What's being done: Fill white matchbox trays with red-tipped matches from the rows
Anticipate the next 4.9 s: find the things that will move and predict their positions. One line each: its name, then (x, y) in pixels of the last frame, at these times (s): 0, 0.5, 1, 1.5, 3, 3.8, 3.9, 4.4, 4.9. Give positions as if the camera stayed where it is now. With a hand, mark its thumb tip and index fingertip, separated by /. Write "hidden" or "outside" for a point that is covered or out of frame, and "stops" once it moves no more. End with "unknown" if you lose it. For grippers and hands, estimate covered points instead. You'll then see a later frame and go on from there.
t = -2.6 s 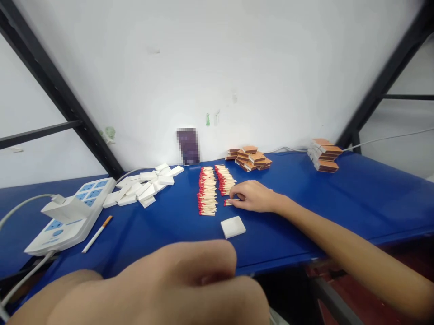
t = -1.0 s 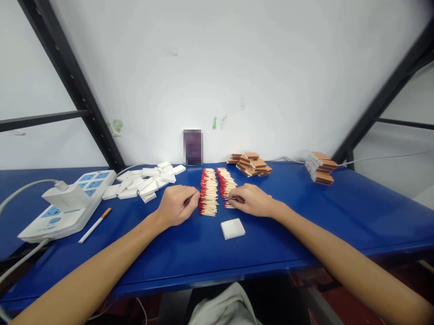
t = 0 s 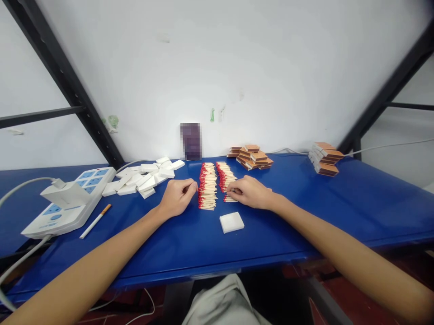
right hand: (230, 193)/(230, 197) (230, 195)/(233, 199) (230, 202)/(232, 201) (231, 199)/(234, 202) (229, 201)/(235, 202) (230, 200)/(240, 200) (231, 199)/(240, 200) (232, 197)/(238, 200) (233, 193)/(231, 196)

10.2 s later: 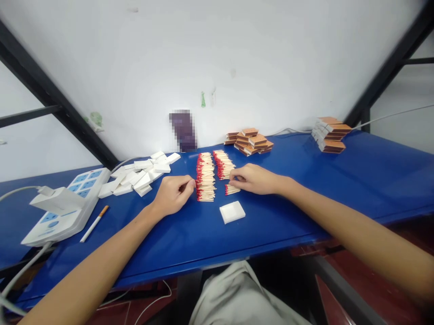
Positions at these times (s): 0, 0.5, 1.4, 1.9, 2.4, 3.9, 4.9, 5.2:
left hand: (193, 181)/(192, 192) (193, 181)/(192, 192) (194, 182)/(193, 194) (216, 208)/(219, 205) (226, 222)/(223, 207) (220, 218)/(221, 207) stops
right hand: (231, 183)/(236, 187) (233, 194)/(236, 190) (232, 194)/(235, 191) (233, 194)/(235, 191) (234, 194)/(234, 191) (233, 196)/(234, 190) (231, 196)/(225, 202) (231, 191)/(230, 193)

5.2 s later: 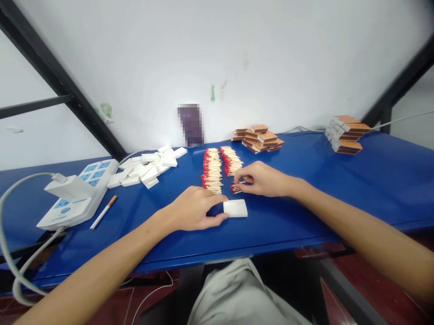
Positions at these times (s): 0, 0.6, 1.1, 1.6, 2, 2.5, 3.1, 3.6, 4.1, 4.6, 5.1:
small bunch of red-tipped matches: (237, 188) (238, 188) (239, 189) (241, 186) (242, 184) (240, 184) (231, 188) (232, 198) (233, 201) (233, 205) (235, 209)
right hand: (238, 188)/(238, 189) (243, 187)/(242, 189) (241, 189)/(238, 181) (244, 189)/(245, 187) (246, 188)/(249, 188) (243, 185)/(245, 188) (234, 185)/(237, 189) (234, 202)/(234, 203) (237, 195)/(236, 197) (239, 203)/(254, 197) (227, 207)/(247, 201)

